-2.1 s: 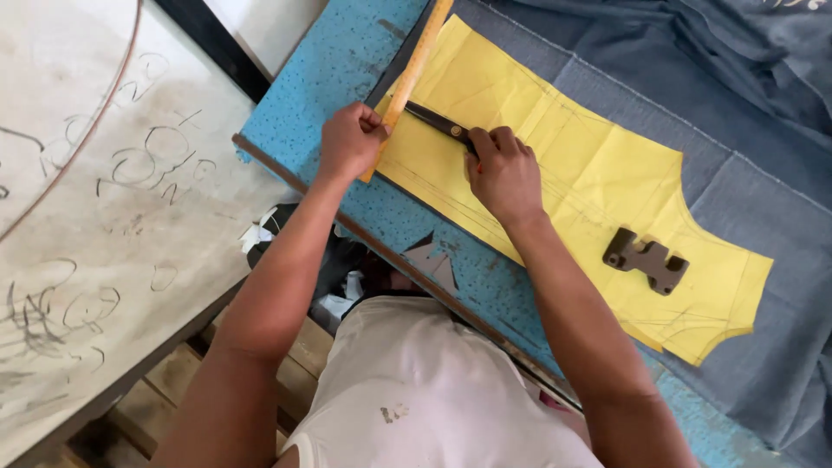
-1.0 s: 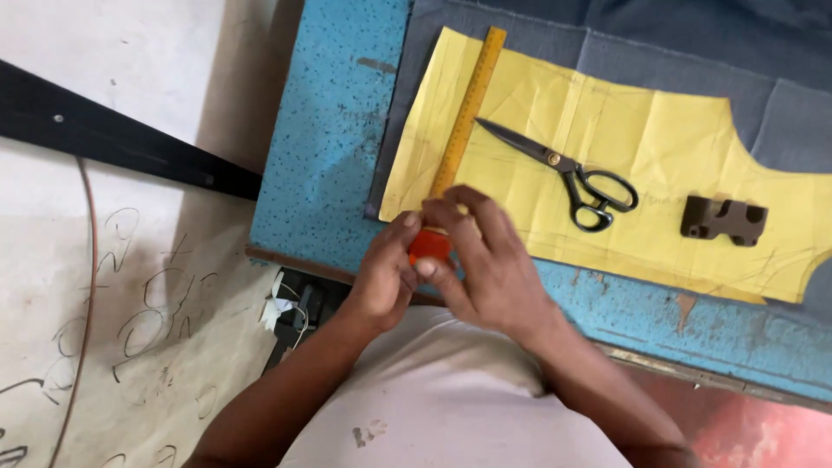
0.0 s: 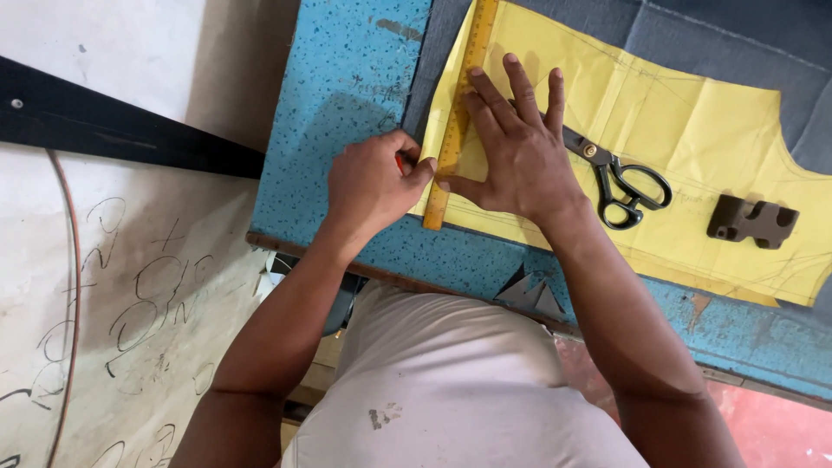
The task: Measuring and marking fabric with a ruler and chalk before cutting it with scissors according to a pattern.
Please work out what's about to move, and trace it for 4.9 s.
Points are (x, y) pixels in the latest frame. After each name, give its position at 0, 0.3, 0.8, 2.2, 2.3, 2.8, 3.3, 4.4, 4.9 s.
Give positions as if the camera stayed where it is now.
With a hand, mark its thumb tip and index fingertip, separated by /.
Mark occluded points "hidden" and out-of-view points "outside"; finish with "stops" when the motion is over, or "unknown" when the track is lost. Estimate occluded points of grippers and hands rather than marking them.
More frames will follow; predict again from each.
orange square tailor's chalk: (400, 162) (400, 162) (405, 170) (401, 170) (406, 179) (408, 196) (428, 135) (388, 100) hidden
yellow paper pattern: (630, 149) (628, 155) (627, 154) (634, 158) (634, 158) (634, 158) (634, 158) (634, 158) (645, 164)
left hand: (434, 164)/(419, 166) (418, 177)/(419, 161) (434, 186)/(430, 161) (400, 171)/(403, 142) (406, 176)/(408, 155) (408, 199)/(410, 181) (422, 140)/(427, 139) (399, 62)/(398, 71) (429, 136)/(418, 153)
right hand: (436, 182)/(468, 95) (424, 183)/(456, 96) (420, 192)/(458, 91) (430, 188)/(449, 117) (433, 188)/(448, 116) (430, 186)/(450, 116) (429, 179)/(458, 119) (451, 194)/(496, 105) (457, 205)/(495, 107)

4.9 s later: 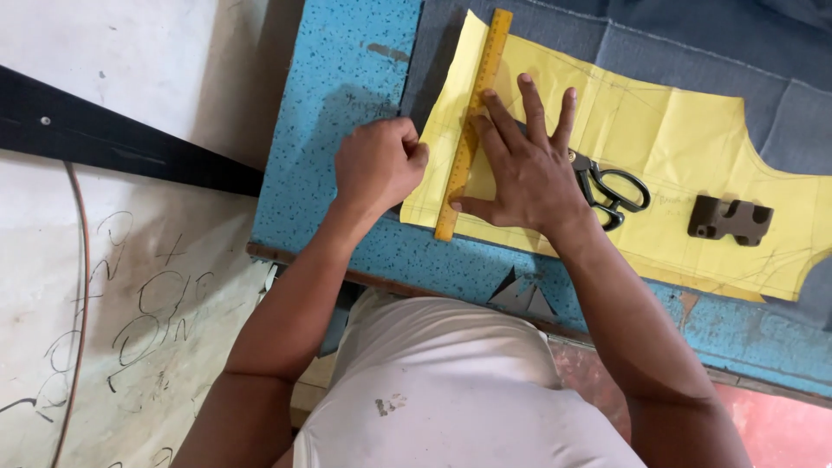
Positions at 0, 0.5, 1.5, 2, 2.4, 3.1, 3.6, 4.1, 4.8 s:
yellow ruler: (473, 122) (473, 122) (473, 122) (473, 122) (473, 122) (473, 122) (499, 128) (454, 124) (512, 148)
black scissors: (577, 165) (577, 165) (577, 165) (577, 165) (577, 165) (577, 165) (580, 161) (569, 174) (540, 233)
orange square tailor's chalk: hidden hidden (404, 43) outside (473, 22) (434, 276) (426, 219) (420, 176) (498, 189)
dark notched metal weight: (729, 220) (729, 220) (729, 220) (729, 220) (729, 220) (729, 220) (729, 220) (729, 220) (755, 227)
left hand: (419, 147)/(409, 163) (440, 151)/(427, 163) (416, 52)/(432, 49) outside (481, 26)/(483, 37) (436, 264)/(447, 256) (495, 181)/(509, 152) (438, 175)/(450, 138) (515, 192)/(541, 160)
right hand: (447, 209)/(479, 117) (447, 207)/(477, 117) (470, 197)/(474, 120) (470, 200)/(479, 122) (473, 199)/(480, 125) (459, 211)/(496, 99) (592, 178)/(593, 156) (575, 176)/(580, 173) (705, 231)/(717, 199)

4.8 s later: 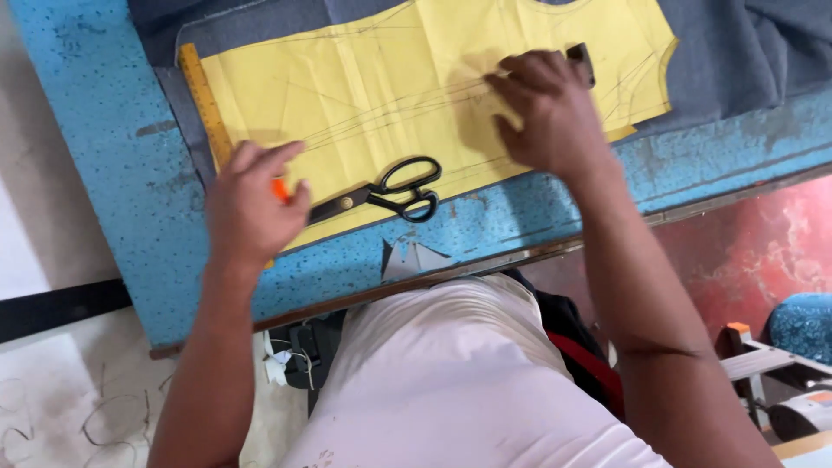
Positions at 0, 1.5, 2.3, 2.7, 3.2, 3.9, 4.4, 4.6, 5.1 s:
yellow ruler: (224, 152) (224, 152) (213, 166) (419, 123) (419, 145) (414, 110) stops
orange square tailor's chalk: (279, 190) (508, 144) outside outside outside outside hidden hidden hidden
dark notched metal weight: (572, 69) (577, 105) stops
left hand: (300, 183)/(302, 141) (491, 131)/(470, 88) (207, 170)/(179, 167) (399, 129)/(384, 124) (444, 127)/(378, 146) (441, 93)/(380, 110) (447, 89)/(387, 108) stops
right hand: (500, 109)/(484, 75) (505, 166)/(502, 132) outside outside outside outside (418, 28)/(407, 42) (400, 60)/(385, 67) (395, 59)/(404, 58)

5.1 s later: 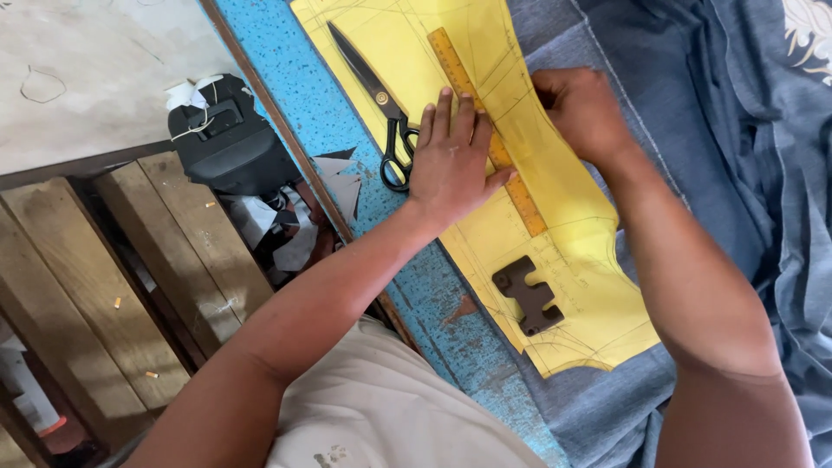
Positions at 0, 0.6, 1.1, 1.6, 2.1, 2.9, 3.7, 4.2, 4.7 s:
yellow ruler: (489, 133) (446, 93) (444, 74) (444, 74) (444, 74) (444, 74) (513, 188) (531, 212) (531, 212)
orange square tailor's chalk: hidden hidden hidden hidden hidden hidden (535, 129) (521, 127) (575, 226)
yellow paper pattern: (504, 175) (493, 164) (485, 163) (483, 162) (479, 151) (484, 160) (472, 181) (466, 179) (485, 187)
left hand: (516, 167)/(484, 110) (478, 145)/(434, 66) (484, 131)/(434, 55) (473, 119)/(425, 40) (472, 113)/(423, 30) (478, 113)/(428, 31) (556, 241)/(513, 173) (563, 247)/(517, 184) (560, 248)/(514, 177)
right hand: (529, 106)/(531, 114) (520, 111)/(510, 100) (525, 100)/(514, 107) (511, 109)/(493, 103) (520, 109)/(529, 118) (509, 92)/(520, 96) (538, 136)/(527, 138) (520, 138)/(519, 136) (579, 231)/(585, 242)

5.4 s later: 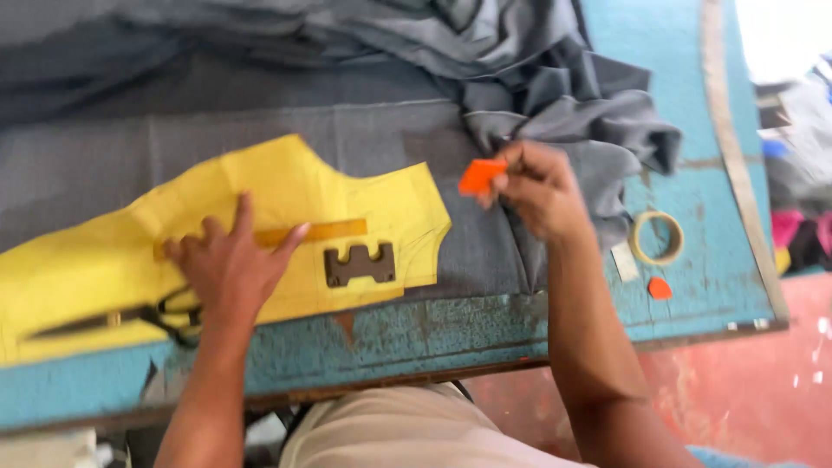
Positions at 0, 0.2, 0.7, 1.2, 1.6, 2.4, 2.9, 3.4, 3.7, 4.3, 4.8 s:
yellow ruler: (263, 239) (262, 239) (261, 241) (250, 210) (266, 214) (301, 204) (321, 178) stops
orange square tailor's chalk: (482, 178) (491, 239) (341, 346) hidden hidden hidden hidden (385, 336) (427, 270) hidden hidden
dark notched metal weight: (360, 265) (360, 265) (360, 265) (356, 268) (356, 269) (493, 233) (499, 248) stops
yellow paper pattern: (221, 254) (221, 254) (221, 254) (221, 254) (221, 254) (221, 254) (233, 239) (219, 240) (200, 242) (214, 244) (209, 239)
left hand: (301, 229)/(245, 194) (267, 238)/(244, 200) (241, 259)/(234, 245) (242, 246)/(236, 206) (270, 267)/(279, 221) (327, 255)/(323, 211) (335, 253)/(327, 209) (333, 254)/(324, 216) (334, 264)/(329, 204) stops
right hand: (488, 181)/(485, 170) (504, 244)/(500, 230) (305, 321)/(314, 310) (340, 298)/(338, 260) (353, 285)/(338, 253) (483, 254)/(493, 230) (425, 276)/(447, 289) (343, 324)/(353, 317) (431, 264)/(423, 244) (407, 238)/(412, 229) (354, 252)/(367, 238)

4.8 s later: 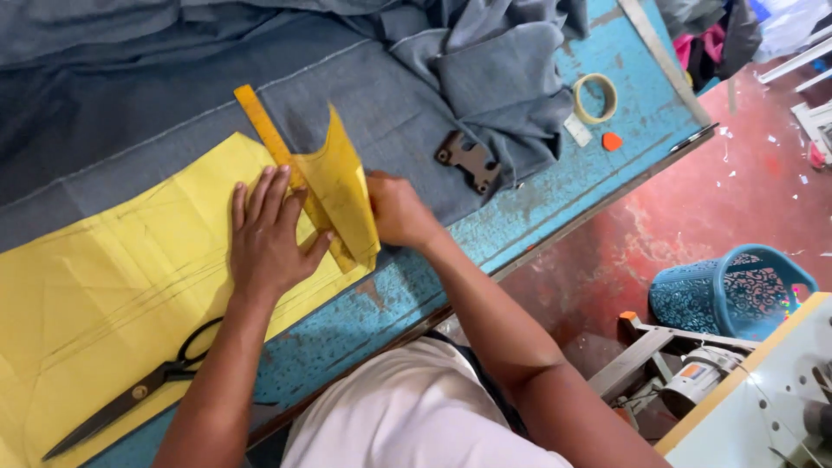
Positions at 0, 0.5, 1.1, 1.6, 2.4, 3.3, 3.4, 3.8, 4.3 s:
yellow ruler: (295, 177) (295, 177) (295, 177) (228, 185) (132, 270) stops
black scissors: (144, 389) (144, 389) (144, 389) (144, 389) (162, 377) (106, 350) (91, 351) (98, 339) (98, 339)
orange square tailor's chalk: hidden (325, 175) (383, 231) (363, 256) (326, 302) (375, 257) (380, 252) (399, 236) (446, 191)
yellow paper pattern: (195, 273) (186, 260) (186, 260) (235, 253) (224, 255) (224, 255) (224, 255) (224, 255) (242, 251)
left hand: (331, 234)/(304, 190) (312, 254)/(294, 198) (295, 246)/(300, 199) (266, 230)/(238, 181) (180, 392)/(168, 356) (120, 350)/(76, 352) (120, 337)/(54, 328) (207, 313)/(167, 259) (203, 316)/(163, 262)
right hand: (347, 219)/(352, 202) (325, 182)/(322, 161) (398, 234)/(376, 227) (414, 231)/(415, 239) (290, 297)/(279, 278) (235, 309)/(205, 304) (231, 310)/(196, 305) (361, 224)/(384, 204) (427, 187)/(436, 177)

